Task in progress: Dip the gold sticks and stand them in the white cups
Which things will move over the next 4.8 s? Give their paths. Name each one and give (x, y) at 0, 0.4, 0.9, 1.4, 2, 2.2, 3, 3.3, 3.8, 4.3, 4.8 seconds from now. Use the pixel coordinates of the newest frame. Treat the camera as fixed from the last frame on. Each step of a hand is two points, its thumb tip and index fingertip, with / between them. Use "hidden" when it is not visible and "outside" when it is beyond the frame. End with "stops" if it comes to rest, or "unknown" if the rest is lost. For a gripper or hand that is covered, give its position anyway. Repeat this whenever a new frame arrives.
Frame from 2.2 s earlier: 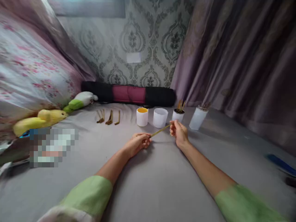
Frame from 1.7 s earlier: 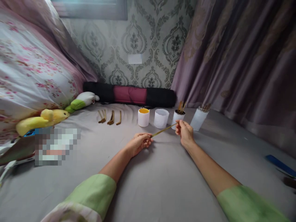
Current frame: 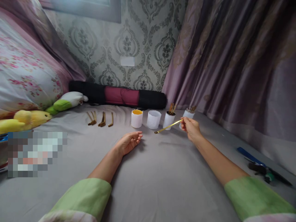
gold stick with bent tip: (168, 126) (171, 126) (171, 128) (175, 124) (184, 107) (185, 102) (177, 105) (177, 107) (175, 110) (175, 110) hidden
left hand: (140, 134)/(141, 132) (139, 133)/(140, 132) (136, 130)/(138, 129) (135, 131)/(138, 129) (137, 133)/(139, 130) (145, 135)/(146, 132) (148, 137)/(149, 134) stops
right hand: (183, 116)/(182, 119) (185, 116)/(183, 118) (182, 114)/(181, 118) (186, 108)/(184, 113) (198, 91)/(195, 96) (199, 88)/(196, 92) (182, 94)/(179, 97) (182, 98)/(178, 101) (178, 104)/(175, 106) stops

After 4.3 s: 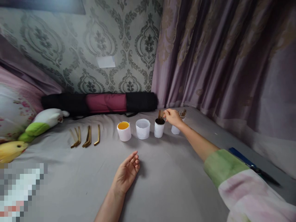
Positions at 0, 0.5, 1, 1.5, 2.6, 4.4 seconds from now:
left hand: (135, 157)/(136, 152) (135, 157)/(136, 152) (135, 157)/(136, 152) (135, 156)/(136, 152) (133, 154)/(135, 151) (98, 135)/(96, 134)
right hand: (165, 112)/(163, 114) (167, 112)/(164, 114) (168, 111)/(166, 113) (170, 111)/(168, 114) (142, 142)/(141, 145) (147, 141)/(145, 144)

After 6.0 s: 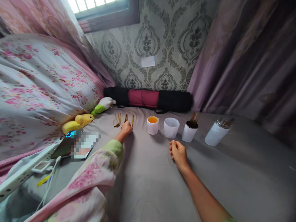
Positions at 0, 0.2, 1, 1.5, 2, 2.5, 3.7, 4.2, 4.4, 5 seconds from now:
gold stick with bent tip: hidden hidden hidden hidden hidden (134, 121) (140, 127) (142, 128) (143, 128) (147, 126)

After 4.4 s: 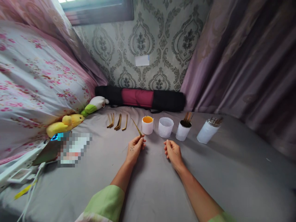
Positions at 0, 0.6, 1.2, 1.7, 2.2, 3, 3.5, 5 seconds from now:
gold stick with bent tip: (137, 128) (142, 126) (151, 125) (162, 133) (167, 138) (168, 139) stops
left hand: (144, 138)/(145, 136) (145, 142)/(147, 137) (146, 144)/(150, 139) (149, 147)/(154, 142) (151, 149)/(156, 145) (151, 149)/(156, 145) (153, 148)/(154, 143) (156, 150)/(158, 149)

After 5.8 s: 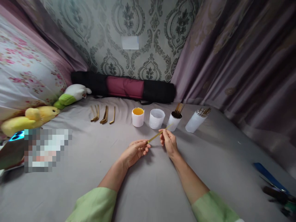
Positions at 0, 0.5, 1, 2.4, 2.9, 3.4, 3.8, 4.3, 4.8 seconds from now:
gold stick with bent tip: (159, 134) (161, 134) (161, 135) (160, 135) (172, 129) (187, 117) (194, 113) (194, 106) (186, 107)
right hand: (165, 130)/(160, 132) (172, 128)/(167, 128) (177, 126)/(172, 127) (177, 126)/(173, 128) (191, 120)/(187, 121) (212, 106)/(206, 110) (219, 102)/(212, 106) (218, 93)/(211, 96) (201, 94)/(195, 97)

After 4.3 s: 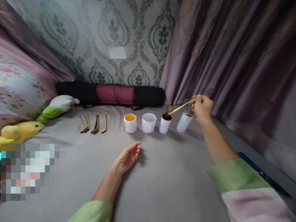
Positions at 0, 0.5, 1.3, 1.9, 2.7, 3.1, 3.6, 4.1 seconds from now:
gold stick with bent tip: (181, 107) (174, 109) (169, 112) stops
right hand: (199, 94)/(193, 97) (185, 97)/(181, 99) (173, 102)/(170, 105) (171, 105)/(168, 108) (171, 104)/(170, 105) (171, 104)/(169, 108) (171, 105)/(169, 106) (171, 105)/(170, 106)

